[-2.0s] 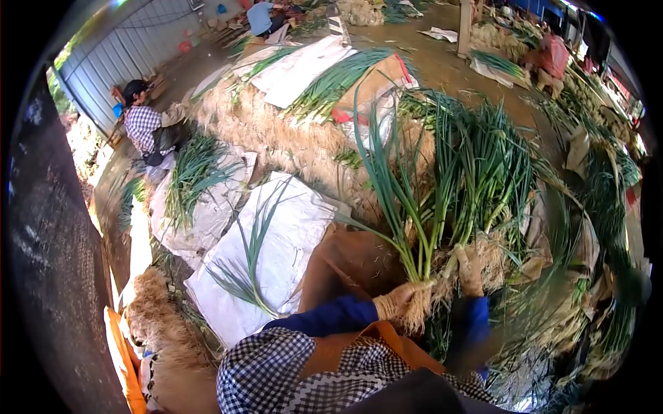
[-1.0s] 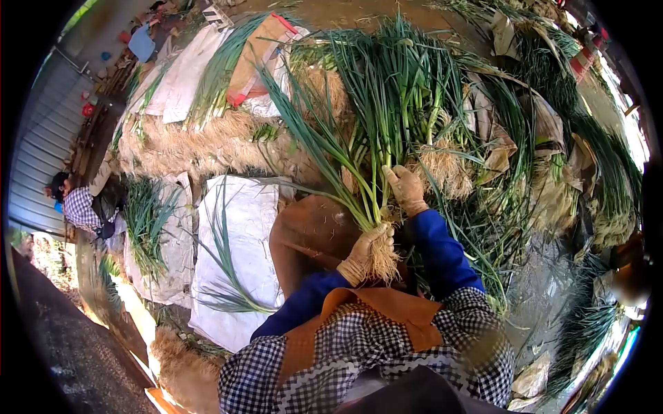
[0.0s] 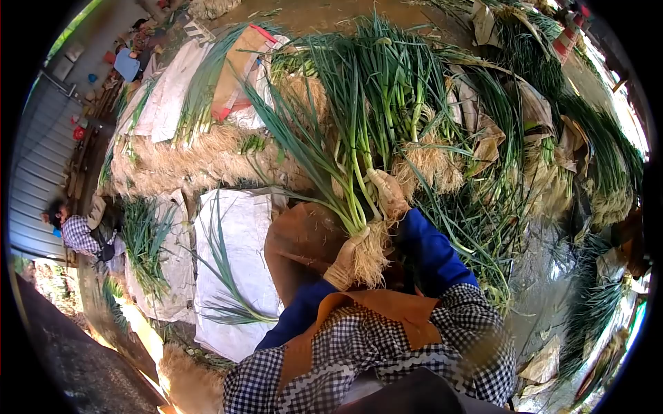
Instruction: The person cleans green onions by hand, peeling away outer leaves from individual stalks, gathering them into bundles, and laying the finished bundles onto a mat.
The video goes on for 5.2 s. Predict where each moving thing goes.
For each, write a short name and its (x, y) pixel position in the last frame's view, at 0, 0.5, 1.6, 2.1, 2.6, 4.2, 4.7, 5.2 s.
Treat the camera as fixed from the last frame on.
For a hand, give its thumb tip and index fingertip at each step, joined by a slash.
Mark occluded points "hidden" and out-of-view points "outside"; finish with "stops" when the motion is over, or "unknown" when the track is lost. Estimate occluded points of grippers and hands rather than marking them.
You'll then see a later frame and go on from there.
bunch of green onions: (344, 186) (342, 185) (343, 190) (336, 184) (303, 173) (339, 188) (313, 184) (332, 191)
left hand: (369, 226)/(380, 225) (368, 219)/(377, 217) (370, 228)/(377, 224) (356, 226)/(366, 220) (338, 215)/(344, 196) (371, 220)/(386, 213) (358, 212)/(361, 201) (379, 223)/(386, 217)
right hand: (371, 172)/(364, 181) (436, 235)/(437, 244) (413, 214)/(416, 212) (377, 162)/(379, 173) (391, 160)/(398, 159) (459, 264)/(468, 267) (362, 159)/(371, 159) (384, 182)/(392, 187)

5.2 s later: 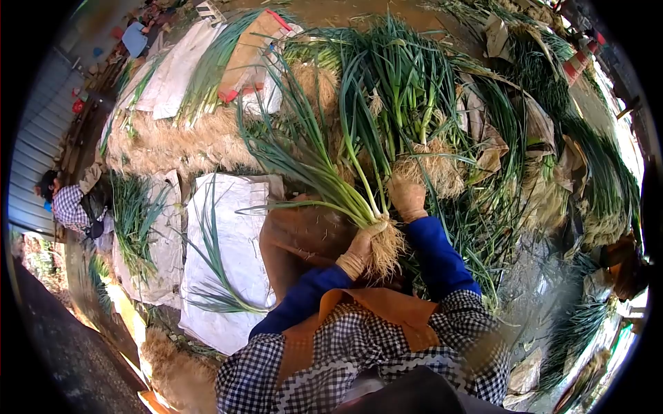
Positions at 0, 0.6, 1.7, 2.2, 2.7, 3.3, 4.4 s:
bunch of green onions: (337, 184) (343, 186) (343, 180) (344, 182) (342, 180) (339, 180) (319, 182)
left hand: (382, 221)/(388, 215) (383, 220)/(388, 216) (374, 212)/(382, 207) (378, 215)/(383, 211) (368, 209)/(371, 204) (361, 211)/(372, 205) (346, 226)/(363, 214)
right hand: (389, 181)/(396, 187) (399, 186)/(401, 191) (383, 206)/(391, 213) (401, 209)/(401, 187) (432, 254)/(424, 256) (465, 195)/(459, 206) (364, 224)/(370, 220)

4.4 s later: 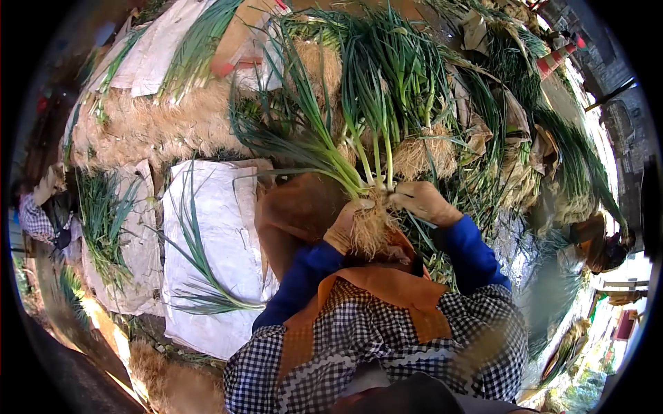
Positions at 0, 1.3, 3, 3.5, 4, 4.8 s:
bunch of green onions: (342, 160) (409, 128) (124, 329) (197, 300) (197, 300) (219, 289)
left hand: (371, 204)/(383, 193) (279, 116)/(375, 4) (139, 322)/(134, 300) (224, 294)/(223, 278) (237, 292)/(223, 281) (268, 296)/(275, 289)
right hand: (396, 200)/(398, 197) (370, 147)/(363, 138) (339, 148)/(334, 139) (230, 287)/(234, 291) (242, 285)/(247, 283) (436, 232)/(439, 227)

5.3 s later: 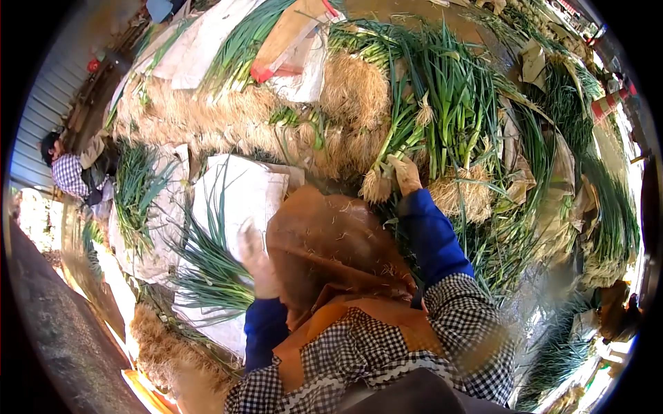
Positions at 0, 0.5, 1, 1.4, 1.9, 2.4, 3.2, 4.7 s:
bunch of green onions: (399, 140) (421, 176) (416, 173) (413, 173) (413, 170) (413, 172) (419, 180) (427, 181)
left hand: (264, 236)/(258, 224) (415, 216)/(421, 215) (407, 216)/(410, 210) (400, 220)/(400, 205) (396, 206)/(400, 203) (387, 200)/(396, 204) (391, 204)/(401, 208) (407, 220)/(413, 226)
right hand: (397, 157)/(395, 158) (425, 173)/(428, 180) (429, 259)/(441, 256) (414, 274)/(417, 271) (401, 172)/(395, 182) (427, 257)/(429, 258) (424, 280)/(430, 276) (406, 209)/(408, 215)

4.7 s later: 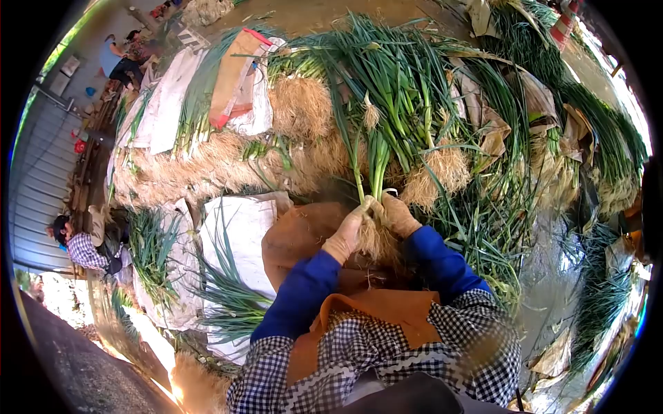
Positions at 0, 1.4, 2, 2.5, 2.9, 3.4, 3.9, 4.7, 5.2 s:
bunch of green onions: (373, 166) (358, 189) (358, 192) (348, 193) (343, 188) (361, 194) (355, 192) (358, 188) (349, 185)
left hand: (373, 208)/(380, 212) (386, 232)/(390, 228) (379, 234)/(384, 228) (364, 231)/(373, 228) (364, 233)/(375, 221) (383, 238)/(388, 231) (374, 232)/(382, 226) (379, 233)/(389, 229) (364, 232)/(380, 212)
right hand: (371, 198)/(380, 204) (383, 211)/(393, 211) (395, 201)/(388, 215) (395, 239)/(404, 251) (396, 152)/(407, 146) (382, 204)/(391, 203) (393, 224)/(401, 234) (380, 179)/(385, 180) (450, 259)/(457, 255)

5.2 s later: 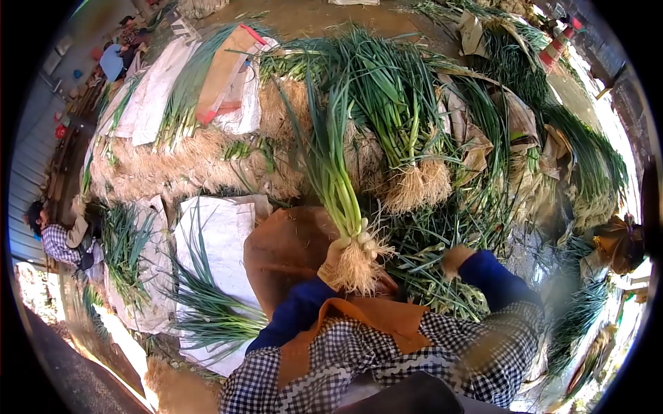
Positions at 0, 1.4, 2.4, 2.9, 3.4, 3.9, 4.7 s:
bunch of green onions: (340, 191) (346, 201) (353, 199) (336, 190) (348, 195) (351, 194) (341, 192)
left hand: (353, 239)/(369, 219) (374, 242)/(383, 241) (363, 243)/(385, 228) (368, 238)/(383, 218) (383, 235)/(392, 232) (379, 236)/(390, 232) (369, 234)/(383, 229)
right hand: (432, 268)/(437, 264) (378, 213)/(390, 212) (415, 212)/(419, 209) (414, 168)/(422, 174) (419, 271)/(425, 270) (392, 209)/(391, 218) (409, 195)/(408, 201)

